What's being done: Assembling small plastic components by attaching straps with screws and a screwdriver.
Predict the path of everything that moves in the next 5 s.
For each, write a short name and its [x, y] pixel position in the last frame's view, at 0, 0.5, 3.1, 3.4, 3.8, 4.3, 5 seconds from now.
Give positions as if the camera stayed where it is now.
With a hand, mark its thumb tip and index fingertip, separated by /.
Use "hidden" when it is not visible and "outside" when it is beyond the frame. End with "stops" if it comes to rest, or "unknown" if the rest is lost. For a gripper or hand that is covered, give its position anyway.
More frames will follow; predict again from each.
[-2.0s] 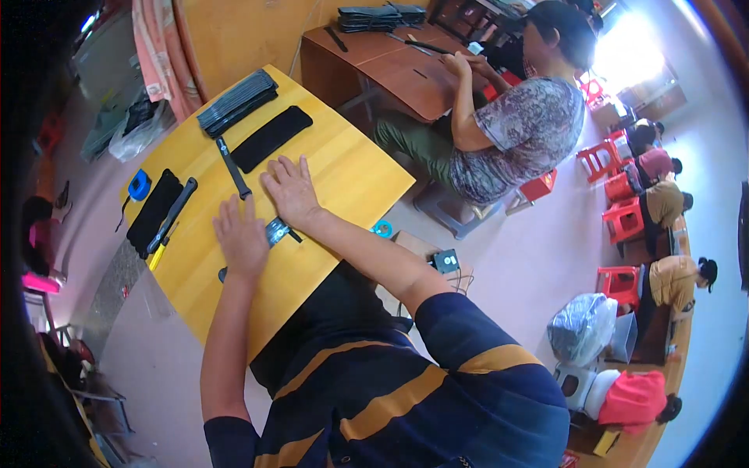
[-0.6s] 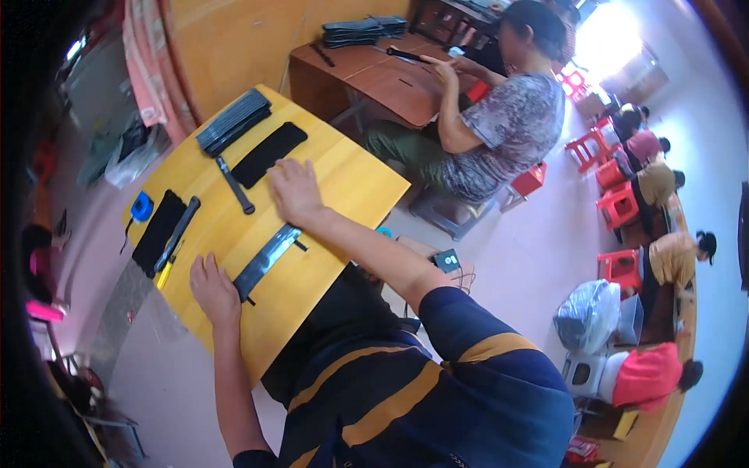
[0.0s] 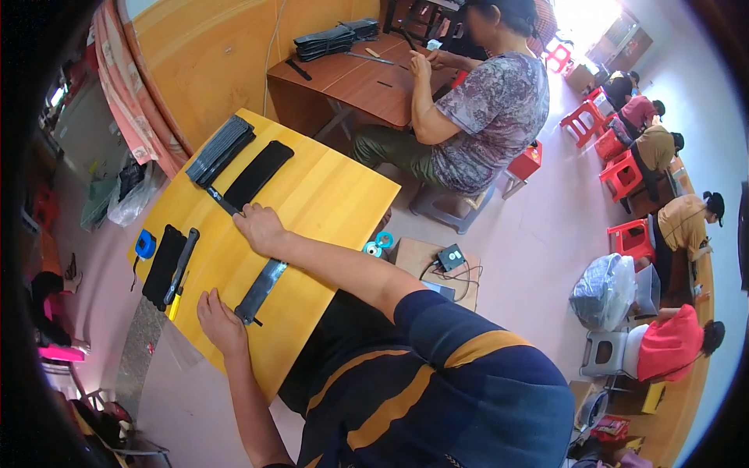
narrow dark gray strap with round end: [227, 207] [231, 216] [303, 289] [250, 394] hidden hidden [254, 290]
right hand: [249, 232]/[242, 219] [236, 231]/[238, 220] [283, 293]/[283, 293] [276, 400]/[248, 389] unknown

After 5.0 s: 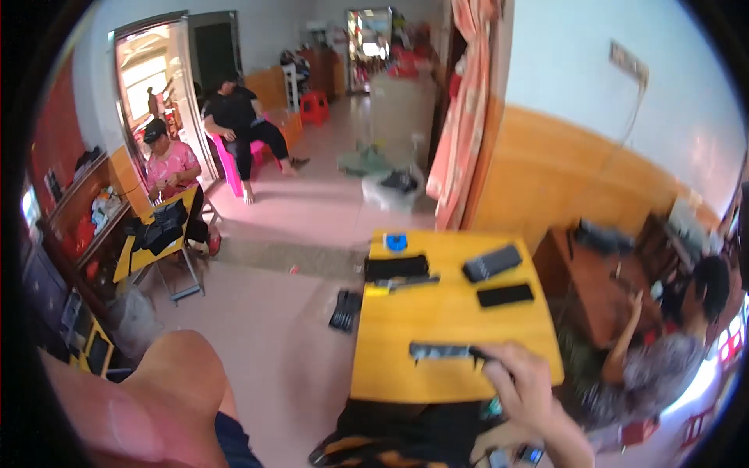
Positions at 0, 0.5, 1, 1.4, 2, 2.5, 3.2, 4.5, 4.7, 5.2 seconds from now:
narrow dark gray strap with round end: [486, 357] [445, 376] [446, 375] [463, 385] [470, 386] [470, 380] [456, 383] stops
left hand: [198, 428]/[148, 353] [211, 355]/[195, 315] [324, 348]/[317, 316] [421, 393]/[422, 362] [175, 349]/[176, 333] [291, 392]/[285, 364] [425, 394]/[431, 371] [385, 318]/[386, 308] [388, 299]/[389, 289] [387, 295]/[387, 284]
right hand: [487, 379]/[482, 358] [444, 379]/[442, 367] [442, 380]/[444, 369] [492, 365]/[488, 364] [503, 375]/[496, 374] [501, 375]/[493, 370] [480, 380]/[479, 374] [449, 385]/[451, 382] stops

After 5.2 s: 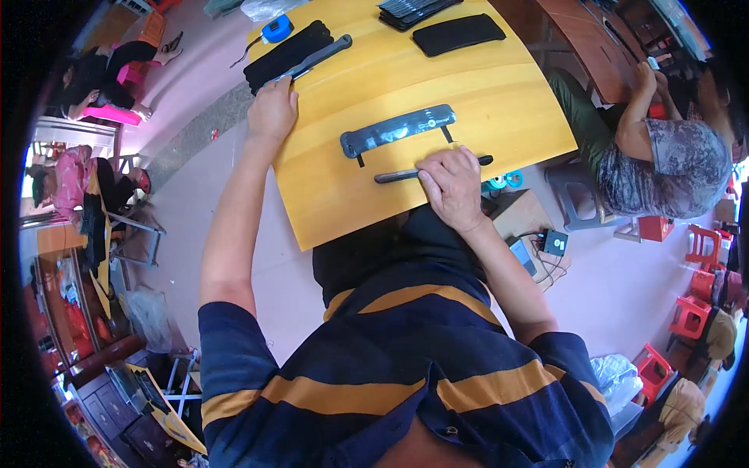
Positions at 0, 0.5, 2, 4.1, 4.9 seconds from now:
yellow-handled screwdriver: [284, 84] [279, 89] [356, 187] [362, 181] [319, 169]
left hand: [294, 92]/[287, 81] [294, 89]/[290, 86] [370, 187]/[376, 179] [381, 181]/[382, 179] [337, 174]/[347, 167]

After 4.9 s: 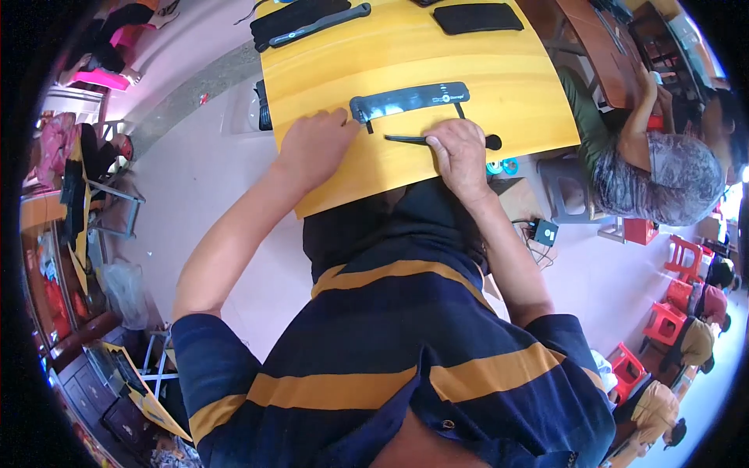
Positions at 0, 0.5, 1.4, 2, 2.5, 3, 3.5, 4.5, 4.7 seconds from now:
yellow-handled screwdriver: [334, 129] [350, 152] [373, 146] [378, 141] [360, 137] [343, 143] [347, 146] stops
left hand: [342, 141]/[352, 134] [366, 158]/[374, 147] [388, 154]/[390, 151] [393, 148]/[394, 146] [375, 141]/[375, 142] [359, 144]/[366, 139] [370, 147]/[369, 144] stops
right hand: [426, 142]/[428, 139] [416, 148]/[419, 133] [418, 147]/[420, 138] [418, 144]/[420, 138] [419, 143]/[422, 140] [422, 140]/[425, 135] [410, 145]/[413, 134] [408, 143]/[408, 138] [408, 144]/[407, 139]

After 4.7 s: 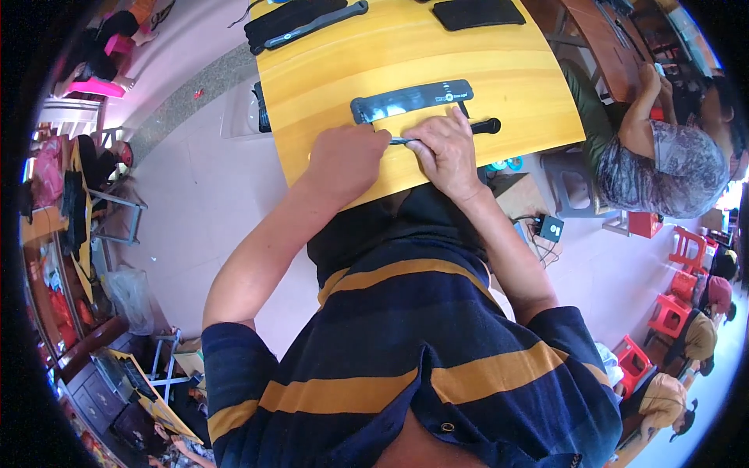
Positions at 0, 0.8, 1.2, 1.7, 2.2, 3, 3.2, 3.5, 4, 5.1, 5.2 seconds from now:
narrow dark gray strap with round end: [442, 135] [443, 135] [443, 142] [502, 153] [489, 165] [439, 178] [440, 195] [437, 202] stops
yellow-handled screwdriver: [351, 149] [357, 146] [353, 150] [356, 150] [374, 132] [376, 138] stops
left hand: [374, 148]/[375, 148] [381, 150]/[379, 152] [373, 153]/[371, 156] [375, 151]/[378, 144] [398, 138]/[397, 130] [424, 166]/[424, 167] [426, 170]/[424, 169] [426, 175]/[423, 175] [426, 178]/[421, 180] [433, 184]/[423, 187] [435, 185]/[424, 188]
right hand: [412, 143]/[411, 138] [409, 143]/[409, 139] [410, 149]/[410, 146] [490, 151]/[494, 147] [465, 162]/[470, 156] [436, 179]/[440, 171] [439, 169]/[440, 166] [438, 162]/[440, 168] [441, 164]/[443, 164] [439, 166]/[442, 176] [441, 166]/[443, 177]

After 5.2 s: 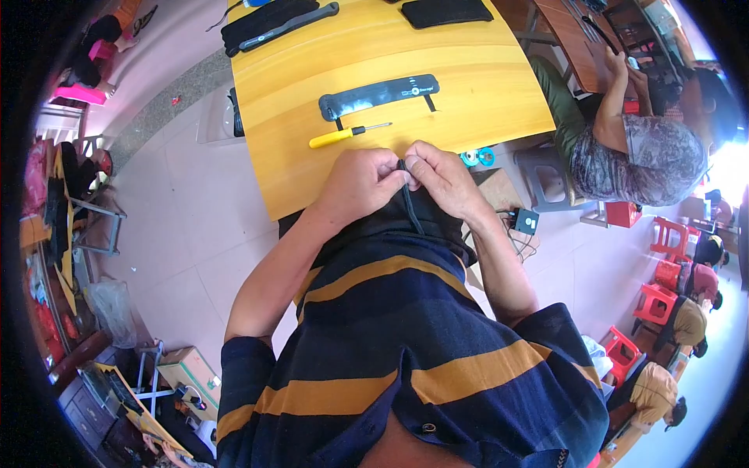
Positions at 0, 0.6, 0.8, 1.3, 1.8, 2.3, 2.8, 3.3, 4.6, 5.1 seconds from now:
narrow dark gray strap with round end: [407, 201] [404, 204] [404, 204] [404, 206] [404, 211] [407, 206] [420, 186] [421, 177] [425, 180] [428, 168]
left hand: [403, 178]/[392, 182] [398, 181]/[388, 189] [396, 179]/[391, 188] [394, 174]/[394, 189] [398, 173]/[397, 186] [394, 161]/[396, 177] [384, 151]/[387, 162] [389, 166]/[389, 161] [386, 173]/[388, 161] [384, 172]/[384, 158]
right hand: [408, 159]/[411, 171] [398, 168]/[403, 178] [397, 168]/[402, 177] [401, 170]/[405, 181] [401, 166]/[405, 188] [426, 156]/[425, 178] [417, 157]/[419, 156] [401, 174]/[396, 158] [403, 182]/[394, 165] [418, 163]/[419, 143]

